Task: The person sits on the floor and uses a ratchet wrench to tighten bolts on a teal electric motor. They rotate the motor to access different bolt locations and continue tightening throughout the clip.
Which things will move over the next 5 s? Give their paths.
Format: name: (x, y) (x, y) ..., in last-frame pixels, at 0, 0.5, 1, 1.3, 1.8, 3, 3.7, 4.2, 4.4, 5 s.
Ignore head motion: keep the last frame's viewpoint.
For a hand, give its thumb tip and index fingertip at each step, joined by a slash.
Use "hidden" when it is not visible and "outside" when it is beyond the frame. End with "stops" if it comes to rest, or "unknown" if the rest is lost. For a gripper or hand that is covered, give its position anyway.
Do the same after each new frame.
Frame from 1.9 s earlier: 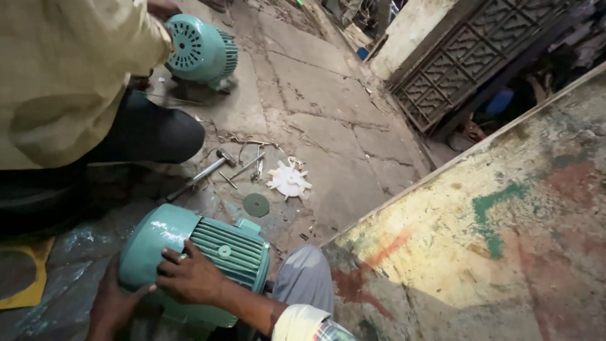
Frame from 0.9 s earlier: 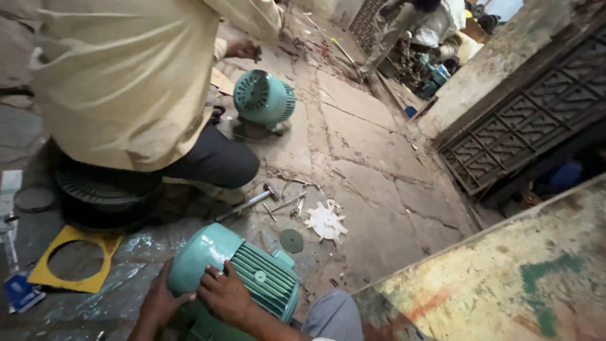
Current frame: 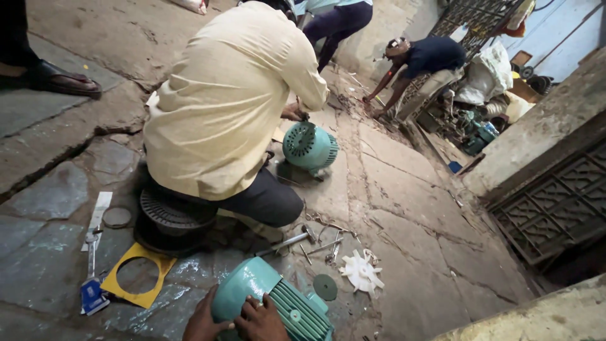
teal electric motor: (271, 305) (271, 304) (270, 321) (271, 320) (270, 321) (255, 330) (265, 327) (267, 327) (263, 326) (268, 322)
small metal bolt: hidden hidden hidden hidden hidden (205, 339) (222, 334) (226, 334) (226, 332) (234, 327)
left hand: (241, 322)/(218, 272) (242, 321)/(219, 271) (240, 325)/(218, 273) (236, 329)/(215, 280) (233, 329)/(210, 287) outside/(195, 295) (218, 337)/(212, 336) (218, 339)/(216, 334) (217, 336)/(216, 332) (230, 329)/(227, 325)
right hand: (237, 325)/(239, 317) (236, 324)/(239, 313) (241, 331)/(240, 323) (239, 329)/(241, 322) (246, 330)/(239, 321) (233, 329)/(239, 294) (239, 328)/(246, 293) (230, 327)/(243, 289) (227, 331)/(232, 283) (242, 323)/(237, 278)

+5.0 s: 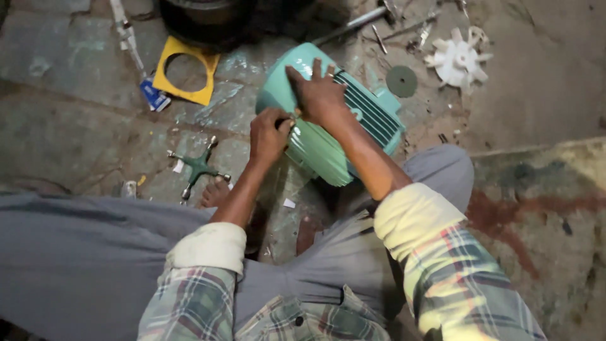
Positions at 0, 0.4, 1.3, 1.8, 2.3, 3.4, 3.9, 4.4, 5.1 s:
green cross socket wrench: (199, 166) (199, 166) (255, 143) (252, 122) (258, 131) (265, 151) (231, 152) (260, 137) (264, 142)
left hand: (289, 120)/(285, 116) (197, 164)/(194, 153) (250, 150)/(239, 152) (233, 142)/(227, 113) (239, 130)/(245, 120) (241, 144)/(244, 148) (212, 157)/(209, 150) (246, 149)/(238, 136) (248, 156)/(255, 137)
right hand: (301, 114)/(290, 64) (302, 114)/(289, 68) (293, 115)/(282, 69) (289, 115)/(279, 72) stops

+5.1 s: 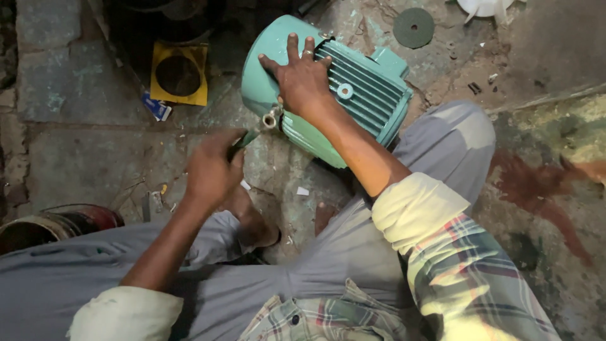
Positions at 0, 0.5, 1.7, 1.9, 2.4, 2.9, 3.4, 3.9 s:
green cross socket wrench: (244, 140) (248, 140) (219, 140) (223, 150) (217, 153) (213, 162) (211, 161) (213, 150)
left hand: (242, 152)/(245, 132) (244, 153)/(245, 128) (214, 158)/(233, 132) (221, 165)/(235, 141) (213, 163)/(211, 149) (207, 171)/(210, 145) (207, 166)/(205, 147) (203, 170)/(217, 142)
right hand: (282, 97)/(260, 54) (283, 100)/(262, 57) (250, 132)/(238, 134) (239, 130)/(236, 133) (237, 131)/(230, 135) (221, 132)/(217, 143) (225, 136)/(221, 138) (235, 135)/(228, 137)

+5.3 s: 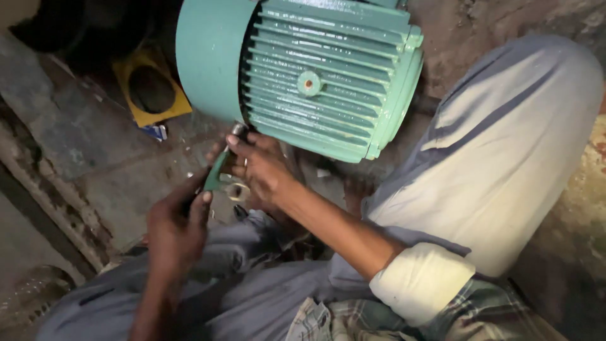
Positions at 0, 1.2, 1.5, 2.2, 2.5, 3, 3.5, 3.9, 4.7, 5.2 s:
green cross socket wrench: (213, 178) (146, 215) (156, 220) (161, 195) (189, 167) (208, 151) (239, 158) (215, 165) (214, 168) (203, 165)
left hand: (210, 198)/(207, 169) (160, 240)/(174, 210) (153, 237)/(168, 226) (164, 197)/(182, 183) (191, 170)/(207, 160) (219, 150)/(223, 139) (231, 162)/(227, 148) (195, 187)/(210, 175) (205, 190)/(201, 164) (195, 191)/(181, 183)
right hand: (229, 138)/(230, 140) (258, 84)/(241, 94) (259, 82)/(243, 91) (262, 95)/(236, 97) (267, 93)/(235, 102) (264, 97)/(233, 110) (242, 114)/(227, 123) (237, 119)/(225, 122) (224, 133)/(223, 141) (223, 133)/(219, 135)

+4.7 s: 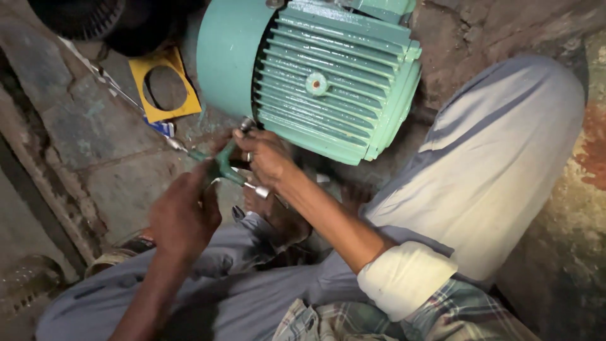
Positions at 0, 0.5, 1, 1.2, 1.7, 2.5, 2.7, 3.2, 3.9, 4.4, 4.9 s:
teal electric motor: (308, 76) (308, 76) (308, 76) (308, 76) (308, 76) (310, 73) (309, 74) (308, 59) (304, 61) stops
green cross socket wrench: (221, 164) (211, 161) (207, 166) (203, 170) (205, 172) (223, 154) (225, 156) (224, 141) (229, 139) (228, 139) (220, 148)
left hand: (211, 183)/(210, 157) (200, 184)/(188, 176) (196, 191)/(194, 167) (191, 192)/(192, 173) (196, 194)/(198, 187) (221, 173)/(218, 152) (227, 171)/(224, 146) (240, 157)/(241, 134) (224, 144)/(216, 135) (232, 144)/(237, 128) (221, 155)/(205, 134)
right hand: (233, 132)/(231, 140) (232, 133)/(228, 135) (234, 167)/(257, 135) (233, 165)/(255, 131) (243, 175)/(260, 139) (271, 135)/(260, 74) (260, 122)/(243, 63) (259, 125)/(235, 103) (254, 123)/(247, 110) (264, 110)/(250, 107) (268, 107)/(255, 98)

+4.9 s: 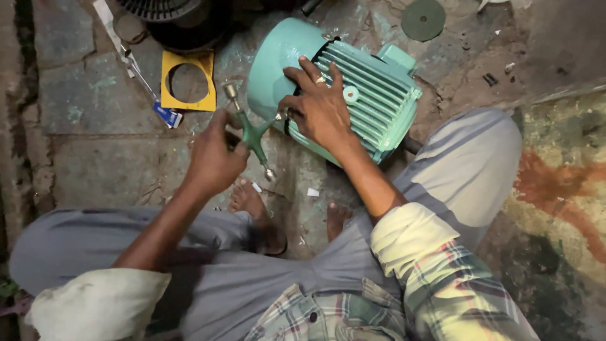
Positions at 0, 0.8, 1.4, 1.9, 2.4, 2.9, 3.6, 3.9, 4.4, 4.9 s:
green cross socket wrench: (251, 134) (223, 157) (218, 165) stops
left hand: (242, 145)/(235, 123) (226, 170)/(225, 159) (300, 101)/(292, 100) (266, 80)/(276, 89) (300, 97)/(266, 62) (301, 98)/(271, 64) (294, 97)/(265, 67) (292, 98)/(264, 67) (293, 95)/(259, 62) (312, 118)/(258, 67)
right hand: (290, 118)/(283, 109) (292, 119)/(282, 111) (307, 107)/(295, 80) (310, 99)/(297, 78) (313, 100)/(305, 75) (316, 110)/(315, 89) (308, 108)/(300, 90) (314, 102)/(309, 102) (322, 90)/(318, 91) (326, 92)/(320, 97)

